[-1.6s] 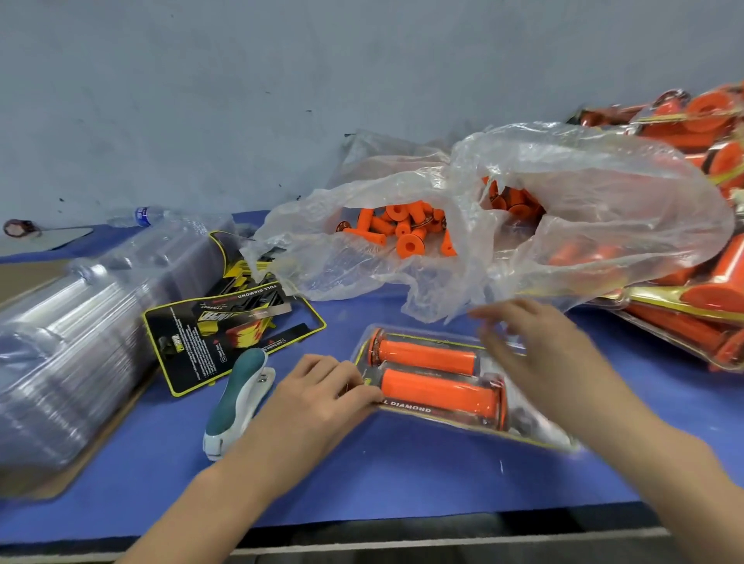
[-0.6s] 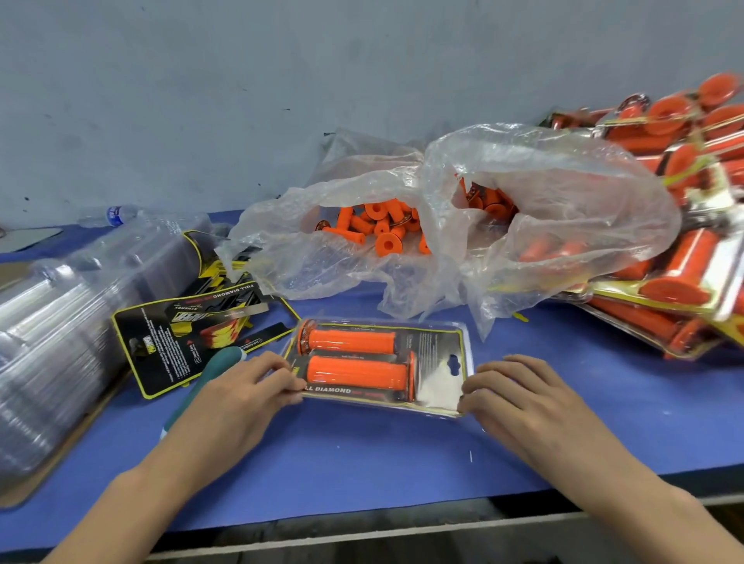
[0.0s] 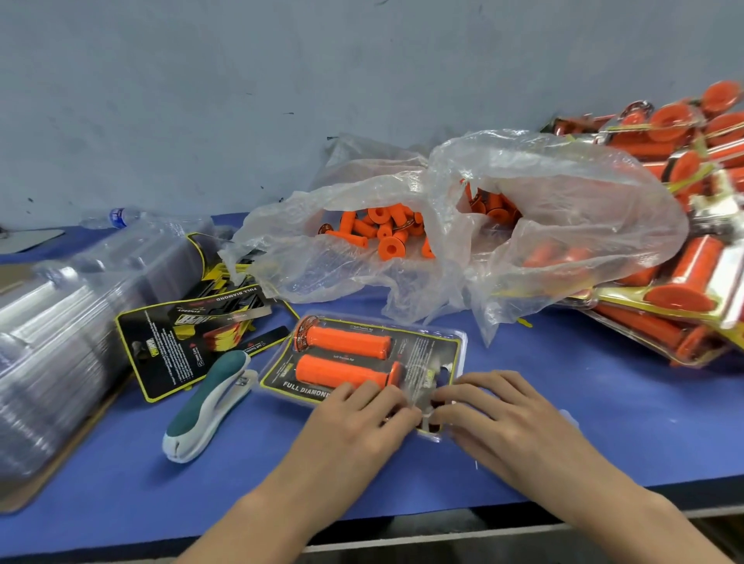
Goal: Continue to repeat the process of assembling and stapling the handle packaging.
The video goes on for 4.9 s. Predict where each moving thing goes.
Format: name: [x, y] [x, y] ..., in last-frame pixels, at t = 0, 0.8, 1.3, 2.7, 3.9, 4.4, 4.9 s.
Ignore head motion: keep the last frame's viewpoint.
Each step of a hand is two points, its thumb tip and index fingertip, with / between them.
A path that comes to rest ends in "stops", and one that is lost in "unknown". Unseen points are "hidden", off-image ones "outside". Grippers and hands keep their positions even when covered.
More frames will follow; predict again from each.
filled blister pack of orange grips: [365, 371] [369, 373] [371, 375] [382, 383] [385, 364] stops
teal and white stapler: [210, 405] [210, 405] [210, 405] [210, 405] [304, 452] [350, 446] [352, 445]
left hand: [399, 419]/[409, 418] [389, 437]/[394, 440] [385, 393]/[391, 390] [380, 339]/[384, 335] [325, 386]/[330, 461] [380, 381]/[384, 451] [382, 381]/[389, 455]
right hand: [450, 422]/[435, 419] [449, 428]/[431, 426] [464, 398]/[436, 425] [447, 419]/[424, 434] [459, 399]/[408, 415] [444, 401]/[404, 419] [426, 413]/[402, 424]

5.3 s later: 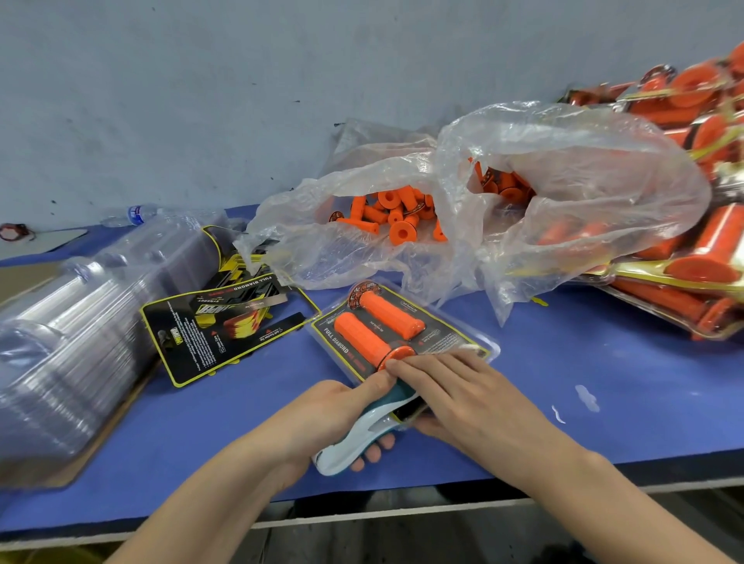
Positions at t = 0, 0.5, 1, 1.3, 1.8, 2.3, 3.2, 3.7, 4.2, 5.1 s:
filled blister pack of orange grips: [402, 345] [405, 344] [393, 335] [356, 320] [388, 349] [416, 359] [433, 309] [590, 190] outside hidden
teal and white stapler: [366, 426] [365, 423] [253, 383] stops
left hand: [397, 364]/[402, 430] [398, 361]/[404, 427] [269, 342]/[252, 365] [354, 337]/[339, 306] [311, 287]/[338, 291] [329, 289]/[385, 308] [345, 303]/[368, 324] [515, 243]/[518, 249] outside [222, 226]/[226, 222]
right hand: [411, 410]/[394, 360] [410, 420]/[399, 367] [421, 356]/[391, 365] [383, 271]/[367, 258] [433, 312]/[437, 307] [474, 293]/[443, 324] [518, 285]/[491, 353] unknown

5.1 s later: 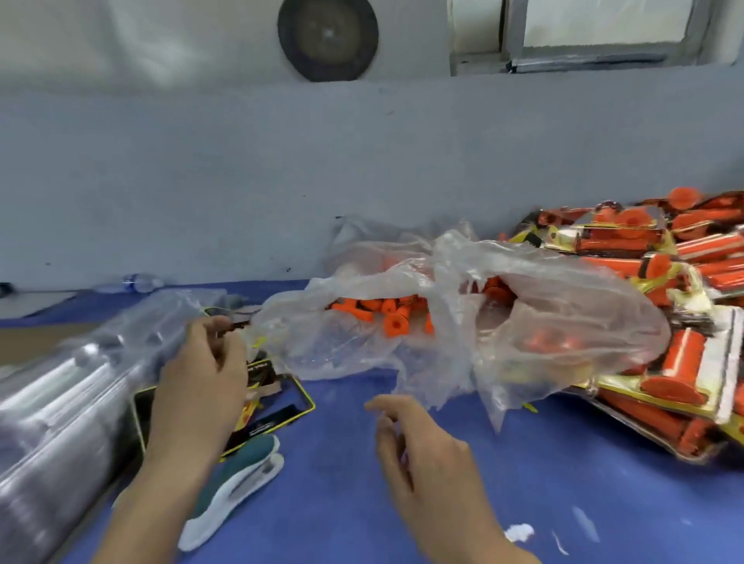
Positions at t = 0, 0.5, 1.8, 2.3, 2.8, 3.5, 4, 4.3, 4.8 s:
clear plastic clamshell: hidden hidden outside [385, 309] [516, 456] [482, 482] [474, 491] [482, 490] [495, 496]
black and yellow insert card: [246, 409] [246, 409] [246, 409] [246, 409] [246, 409] [246, 409] [218, 410] [186, 315] [378, 464]
left hand: [231, 331]/[234, 326] [27, 405]/[4, 394] outside [218, 354]/[282, 344] [312, 391]/[320, 397] [216, 399]/[202, 426] [154, 417]/[144, 446] [158, 335]/[146, 336] [288, 435]/[286, 448]
right hand: [376, 426]/[366, 408] [219, 456]/[200, 433] [63, 352]/[53, 265] [404, 184]/[411, 153] [506, 363]/[520, 385] [472, 401]/[466, 399] [422, 437]/[418, 403] [425, 442]/[416, 414] [478, 433]/[452, 379]

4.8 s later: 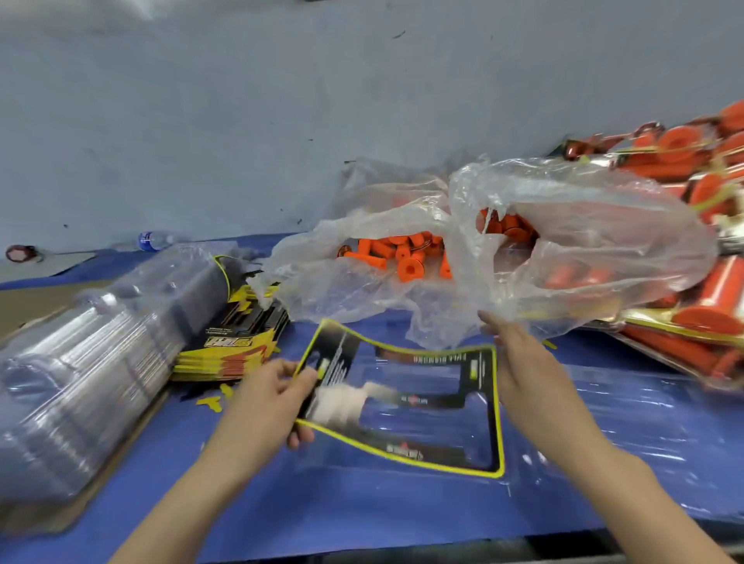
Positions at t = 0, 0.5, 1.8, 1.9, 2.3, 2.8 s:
black and yellow insert card: [401, 399] [413, 410] [409, 419] stops
left hand: [311, 370]/[310, 382] [322, 386]/[318, 397] [304, 380]/[314, 375] [301, 391]/[311, 384] [333, 376]/[339, 358] [329, 371]/[334, 346]
right hand: [504, 366]/[476, 315] [499, 367]/[485, 363] [495, 370]/[480, 364] [494, 369]/[480, 363] [489, 368]/[475, 362] [490, 369]/[476, 357]

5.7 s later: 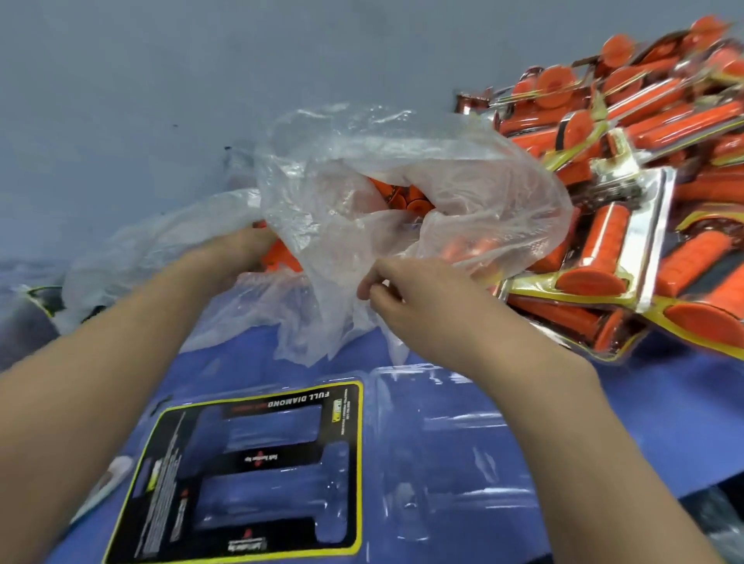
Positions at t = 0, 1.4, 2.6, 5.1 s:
orange handle grip: [274, 250] [197, 357] [245, 430] hidden
left hand: [289, 237]/[295, 238] [109, 353]/[119, 366] [183, 408]/[173, 442] unknown
right hand: [378, 285]/[360, 297] [180, 399]/[218, 336] [325, 384]/[333, 365] unknown

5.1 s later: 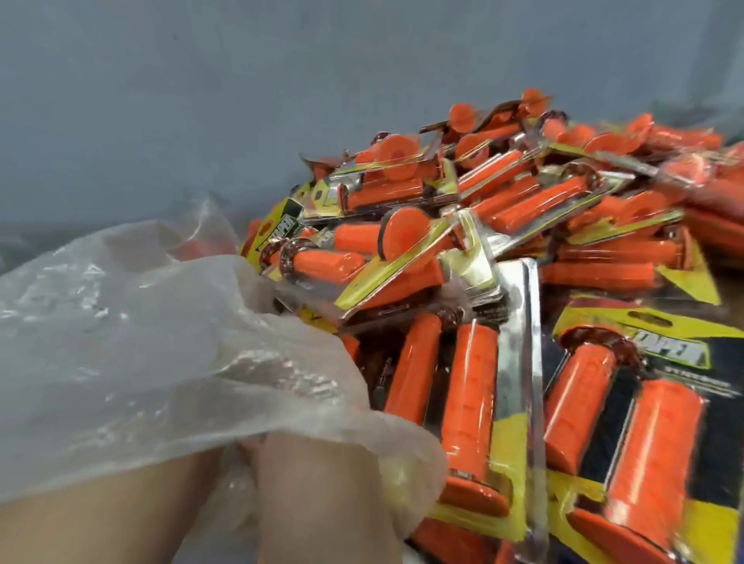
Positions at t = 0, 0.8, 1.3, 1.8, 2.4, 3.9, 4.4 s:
translucent plastic bag of grips: hidden [81, 411] outside stops

